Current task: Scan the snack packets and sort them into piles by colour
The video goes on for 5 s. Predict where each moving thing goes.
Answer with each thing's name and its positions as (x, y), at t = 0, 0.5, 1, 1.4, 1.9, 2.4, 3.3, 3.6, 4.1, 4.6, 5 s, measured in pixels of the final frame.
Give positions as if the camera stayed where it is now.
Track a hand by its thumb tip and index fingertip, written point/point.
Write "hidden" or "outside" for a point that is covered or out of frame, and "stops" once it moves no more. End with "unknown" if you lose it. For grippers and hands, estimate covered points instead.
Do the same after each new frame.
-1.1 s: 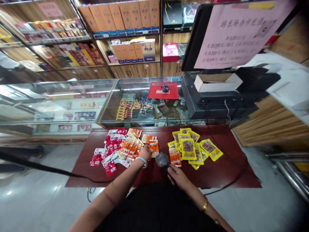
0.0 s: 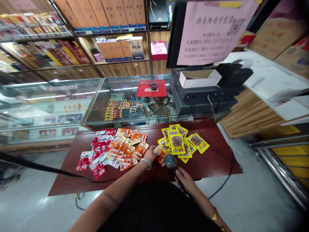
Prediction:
black handheld barcode scanner: (171, 163) (152, 160) (149, 162) (160, 159) (171, 147) (175, 146) (159, 140) (162, 141) (168, 142) (155, 140) (161, 145)
orange snack packet: (160, 155) (147, 154) (138, 151) hidden hidden hidden hidden hidden hidden hidden hidden
yellow snack packet: (164, 145) (164, 145) (164, 145) (164, 145) (163, 145) (158, 143) (148, 139) (144, 130) (142, 129) stops
yellow snack packet: hidden hidden hidden hidden hidden hidden hidden hidden (164, 136) (149, 145) (141, 139)
left hand: (159, 155)/(157, 150) (146, 156)/(145, 147) (134, 144)/(132, 134) (151, 149)/(149, 139) (160, 146)/(156, 139) unknown
right hand: (176, 170)/(172, 169) (158, 166)/(155, 165) (153, 169)/(152, 169) (165, 166)/(163, 166) (176, 152)/(175, 157) (180, 151)/(179, 156) (163, 144)/(163, 149) (166, 146)/(166, 151) (172, 147)/(172, 152) (159, 144)/(160, 149) (165, 150)/(164, 154)

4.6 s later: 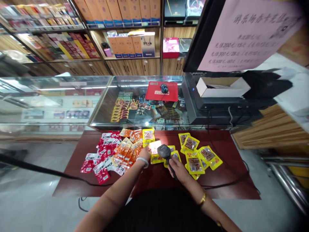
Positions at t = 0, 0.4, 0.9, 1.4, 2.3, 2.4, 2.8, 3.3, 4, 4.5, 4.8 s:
black handheld barcode scanner: (165, 153) (171, 159) (180, 161) (165, 158) (186, 165) (187, 166) (175, 164) (171, 166) (198, 163) (195, 152) (183, 148)
yellow snack packet: (155, 152) (148, 146) (147, 143) stops
yellow snack packet: hidden (168, 152) (170, 153) (154, 159) (148, 155) stops
yellow snack packet: hidden hidden hidden (177, 161) (182, 162) (182, 162) (163, 166) (145, 163) (162, 164) (178, 165) (178, 165)
yellow snack packet: (183, 138) (183, 138) (183, 138) (183, 138) (183, 138) (183, 138) (183, 138) (183, 138) (183, 137) (178, 147) (167, 143)
left hand: (151, 151)/(152, 151) (146, 144)/(143, 141) (172, 161)/(170, 158) (156, 167)/(156, 160) (178, 164)/(174, 157) (177, 165)/(176, 160) (159, 164)/(157, 167) (139, 161)/(134, 156) (187, 147)/(183, 140) (176, 147)/(175, 148) (165, 143)/(164, 145)
right hand: (170, 159)/(169, 163) (175, 166)/(173, 169) (185, 169)/(183, 172) (171, 166)/(170, 170) (191, 175)/(190, 179) (193, 175)/(191, 179) (181, 174)/(178, 176) (177, 175)/(173, 175) (204, 172)/(200, 175) (201, 159)/(197, 165) (188, 154)/(187, 160)

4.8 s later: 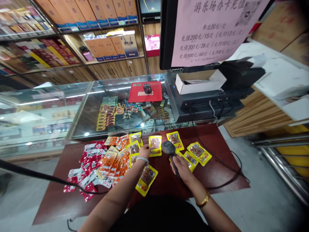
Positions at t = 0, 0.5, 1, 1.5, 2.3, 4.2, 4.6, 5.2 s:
black handheld barcode scanner: (169, 150) (177, 152) (185, 152) (167, 149) (191, 162) (185, 169) (163, 170) (177, 171)
yellow snack packet: (155, 146) (145, 139) stops
yellow snack packet: (175, 140) (175, 140) (177, 139) (156, 145) (151, 138) stops
yellow snack packet: (188, 160) (188, 160) (188, 160) (188, 160) (180, 160) (153, 154) stops
yellow snack packet: hidden hidden hidden hidden (185, 167) (174, 158) (151, 163) (159, 171)
left hand: (153, 146)/(152, 148) (168, 144)/(163, 140) (174, 143)/(171, 141) (154, 147)/(152, 147) (175, 159)/(173, 157) (173, 164)/(172, 160) (152, 170)/(150, 165) (151, 166)/(149, 161)
right hand: (173, 156)/(173, 162) (181, 161)/(181, 165) (190, 159)/(188, 165) (171, 156)/(171, 162) (195, 172)/(192, 176) (190, 179)/(187, 181) (169, 181)/(167, 179) (184, 181)/(180, 181)

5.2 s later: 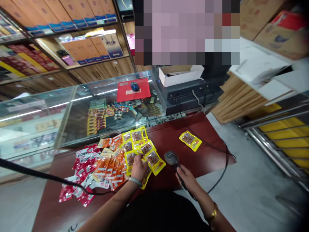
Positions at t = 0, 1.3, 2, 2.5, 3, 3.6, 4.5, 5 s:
black handheld barcode scanner: (171, 159) (162, 166) (158, 167) (156, 167) (158, 167) (165, 151) (174, 150) (177, 150)
yellow snack packet: (154, 161) (154, 161) (154, 161) (154, 161) (154, 161) (154, 161) (159, 165) (158, 144)
yellow snack packet: (190, 140) (156, 158) (143, 164) (143, 164) (144, 159) (154, 148) (181, 134) (181, 134)
left hand: (147, 160)/(145, 156) (144, 159)/(145, 160) (128, 166)/(128, 166) (140, 168)/(139, 173) (145, 158)/(143, 162) (152, 150)/(154, 147) (157, 160)/(160, 154) (157, 144)/(156, 143)
right hand: (177, 167)/(175, 168) (169, 173)/(165, 172) (163, 176)/(161, 173) (161, 177)/(159, 175) (163, 175)/(162, 176) (172, 159)/(171, 163) (178, 157)/(177, 161) (182, 158)/(181, 163)

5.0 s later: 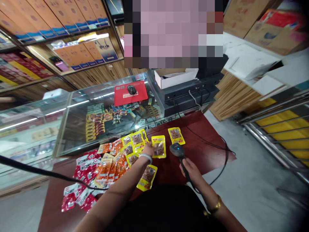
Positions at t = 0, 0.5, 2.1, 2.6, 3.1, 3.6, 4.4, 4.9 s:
black handheld barcode scanner: (177, 151) (174, 155) (177, 152) (175, 155) (177, 154) (181, 149) (167, 151) (176, 148)
yellow snack packet: (147, 177) (147, 177) (147, 177) (154, 182) (158, 149) (171, 142) (173, 140) (173, 140)
yellow snack packet: (137, 139) (137, 139) (137, 139) (137, 139) (137, 139) (137, 139) (140, 143) (164, 147)
yellow snack packet: (158, 146) (167, 138) stops
left hand: (157, 146)/(156, 146) (166, 138)/(165, 138) (165, 155)/(163, 147) (152, 178)/(154, 170) (155, 149)/(152, 152) (168, 142)/(166, 144) (141, 146)/(138, 143) (164, 150)/(161, 148)
right hand: (182, 160)/(181, 164) (179, 163)/(175, 161) (182, 160)/(180, 161) (180, 162)/(179, 164) (181, 164)/(179, 164) (186, 157)/(183, 160) (172, 159)/(172, 162) (181, 156)/(178, 158)

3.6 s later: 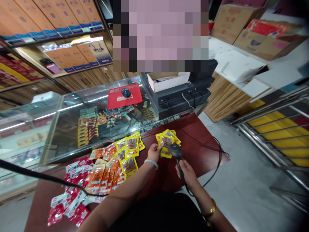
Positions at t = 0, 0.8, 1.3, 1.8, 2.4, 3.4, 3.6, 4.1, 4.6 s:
black handheld barcode scanner: (175, 152) (162, 155) (171, 151) (175, 155) (166, 159) (168, 162) (172, 163) (167, 165) (165, 165)
yellow snack packet: (129, 166) (129, 166) (129, 166) (129, 166) (129, 166) (129, 166) (129, 166) (126, 170) (142, 170)
yellow snack packet: (132, 146) (133, 147) (159, 151) (186, 158) stops
yellow snack packet: (140, 142) (140, 142) (140, 142) (140, 142) (143, 148) (157, 162) (164, 160) (172, 162) (172, 162)
left hand: (163, 145)/(161, 147) (136, 149)/(133, 147) (160, 153)/(156, 151) unknown
right hand: (180, 161)/(178, 163) (167, 163)/(167, 166) (175, 159)/(173, 162) (178, 164)/(177, 167) (170, 167)/(168, 166) (172, 171)/(169, 168) (177, 172)/(174, 168) (172, 175)/(173, 178) (170, 175)/(170, 177)

